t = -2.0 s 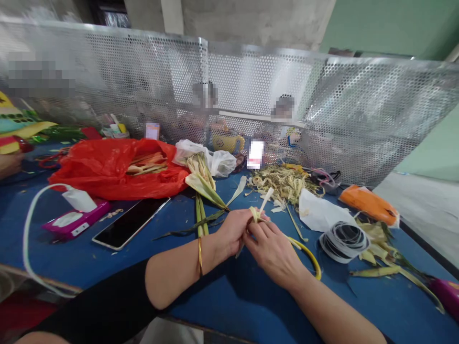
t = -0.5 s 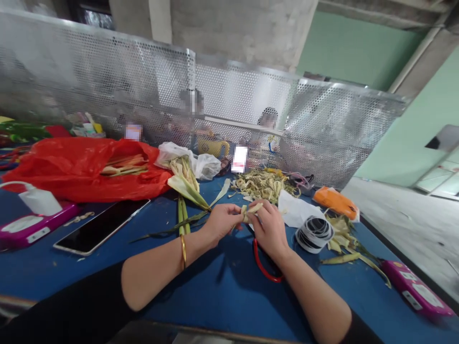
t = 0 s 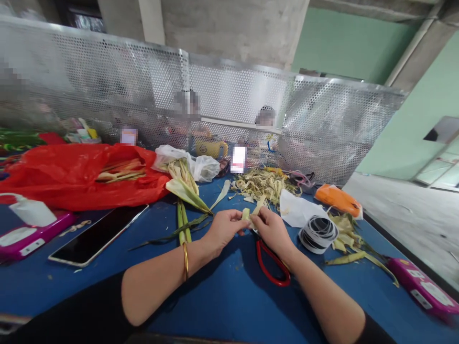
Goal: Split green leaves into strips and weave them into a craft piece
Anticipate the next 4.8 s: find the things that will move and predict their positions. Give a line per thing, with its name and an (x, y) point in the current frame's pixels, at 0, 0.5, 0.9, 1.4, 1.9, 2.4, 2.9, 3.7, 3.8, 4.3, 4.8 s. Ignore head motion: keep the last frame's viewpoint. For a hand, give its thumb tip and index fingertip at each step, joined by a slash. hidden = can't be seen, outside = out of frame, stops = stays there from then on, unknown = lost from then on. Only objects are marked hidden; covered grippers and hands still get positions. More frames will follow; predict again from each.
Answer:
pale woven leaf strips: (249, 216) (244, 213) (243, 213) (247, 215) (250, 215) (249, 218) (249, 223) (259, 240) (258, 234) (257, 234) (250, 220)
left hand: (254, 221)/(251, 221) (248, 213)/(245, 213) (247, 212)/(247, 213) (249, 215)/(248, 218) (254, 218)/(252, 219) (254, 221)/(253, 225) (252, 223)/(253, 230) (262, 242)/(260, 249) (262, 239)/(261, 246) (263, 242)/(250, 252) (261, 223)/(254, 232)
right hand: (254, 214)/(255, 222) (250, 221)/(255, 219) (255, 215)/(249, 214) (256, 210)/(263, 224) (255, 210)/(256, 219) (252, 218)/(255, 226) (248, 219)/(252, 221) (258, 211)/(262, 217) (261, 207)/(265, 213) (260, 204)/(262, 212) (254, 209)/(259, 222)

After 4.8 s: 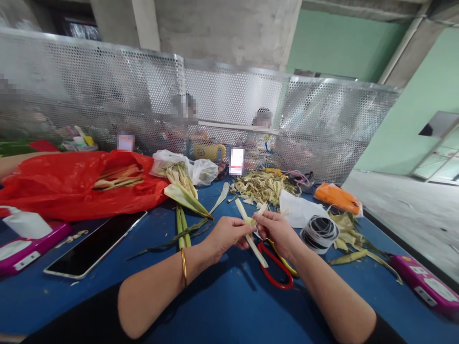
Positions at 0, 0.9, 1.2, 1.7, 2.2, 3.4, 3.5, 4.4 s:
pale woven leaf strips: (250, 224) (241, 213) (242, 212) (241, 214) (241, 215) (251, 244) (249, 234) (246, 223)
left hand: (261, 226)/(255, 235) (252, 217)/(250, 222) (253, 216)/(250, 221) (248, 213)/(247, 217) (249, 215)/(246, 218) (262, 242)/(257, 253) (258, 226)/(254, 238) (253, 218)/(250, 227)
right hand: (254, 212)/(260, 224) (238, 236)/(236, 236) (238, 237)/(238, 242) (233, 251)/(230, 253) (249, 220)/(253, 228) (254, 210)/(252, 220) (265, 203)/(262, 202) (268, 201)/(266, 205)

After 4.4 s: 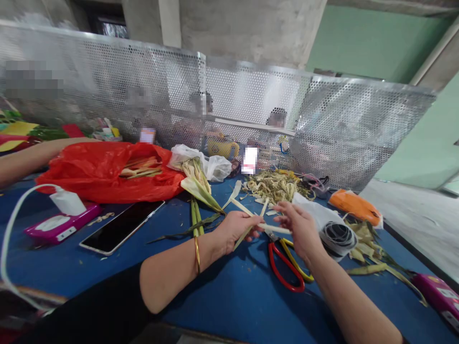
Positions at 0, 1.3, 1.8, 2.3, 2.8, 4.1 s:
left hand: (267, 217)/(263, 226) (267, 211)/(258, 217) (264, 212)/(261, 218) (262, 211)/(257, 219) (270, 224)/(261, 234) (263, 207)/(265, 226)
right hand: (284, 201)/(281, 206) (253, 226)/(253, 241) (263, 218)/(265, 229) (263, 218)/(267, 236) (268, 213)/(269, 219) (285, 200)/(283, 211)

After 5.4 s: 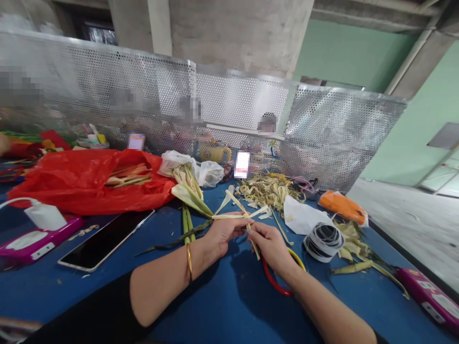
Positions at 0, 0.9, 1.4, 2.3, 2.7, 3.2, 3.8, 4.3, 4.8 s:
pale woven leaf strips: (247, 217) (247, 215) (248, 217) (255, 252) (247, 225) (242, 219) (252, 222) (256, 223) (244, 216)
left hand: (253, 222)/(249, 216) (253, 213)/(249, 215) (251, 209)/(251, 218) (267, 243)/(263, 257) (251, 220)/(253, 227) (246, 215)/(252, 214) (256, 217)/(257, 222) (261, 229)/(263, 226) (249, 218)/(243, 212)
right hand: (247, 230)/(253, 244) (252, 227)/(259, 240) (263, 211)/(261, 225) (257, 220)/(261, 229) (252, 231)/(254, 238) (247, 234)/(247, 239) (261, 220)/(257, 227) (257, 219)/(262, 227) (251, 236)/(241, 233)

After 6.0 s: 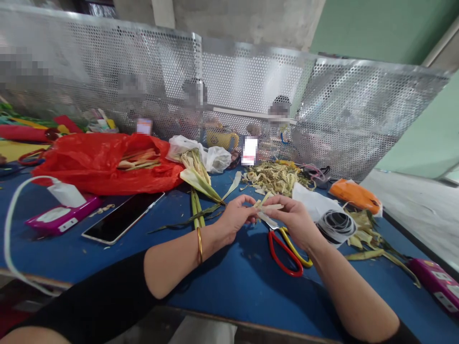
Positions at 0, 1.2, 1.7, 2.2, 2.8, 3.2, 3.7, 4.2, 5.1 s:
pale woven leaf strips: (260, 208) (261, 210) (262, 212) (262, 213) (264, 224) (270, 232) (270, 229) (265, 219) (258, 203)
left hand: (263, 211)/(256, 206) (265, 216)/(261, 213) (260, 216)/(259, 212) (262, 218)/(259, 214) (263, 224)/(260, 216) (274, 238)/(266, 242) (282, 239)/(269, 244) (274, 220)/(265, 228) (268, 207)/(264, 211)
right hand: (266, 211)/(264, 207) (266, 208)/(263, 214) (265, 214)/(268, 221) (265, 216)/(267, 222) (263, 210)/(264, 218) (268, 205)/(271, 213) (266, 206)/(269, 215) (265, 207)/(272, 215) (258, 220)/(254, 225)

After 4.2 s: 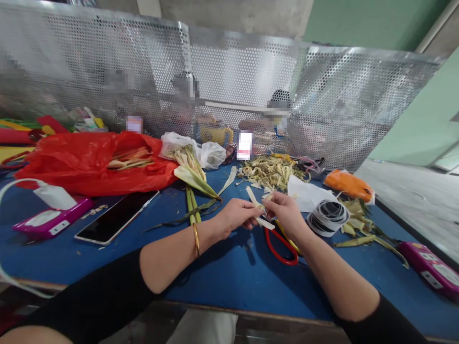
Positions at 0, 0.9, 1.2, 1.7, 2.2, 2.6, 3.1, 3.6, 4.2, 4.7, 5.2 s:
pale woven leaf strips: (260, 211) (252, 196) (250, 196) (253, 198) (259, 207) (263, 209) (261, 216) (266, 216) (262, 211) (252, 197) (251, 198)
left hand: (268, 212)/(260, 220) (262, 200)/(258, 204) (259, 195)/(256, 197) (261, 197)/(255, 204) (267, 200)/(260, 211) (270, 208)/(261, 215) (271, 204)/(260, 224) (275, 222)/(254, 231) (271, 211)/(261, 221) (264, 198)/(260, 200) (260, 201)/(253, 197)
right hand: (259, 199)/(267, 208) (253, 213)/(249, 218) (247, 223)/(241, 223) (260, 201)/(263, 212) (263, 195)/(266, 206) (266, 194)/(272, 205) (275, 188)/(271, 193) (262, 200)/(269, 211) (263, 196)/(264, 205) (253, 209)/(259, 220) (253, 212)/(259, 226)

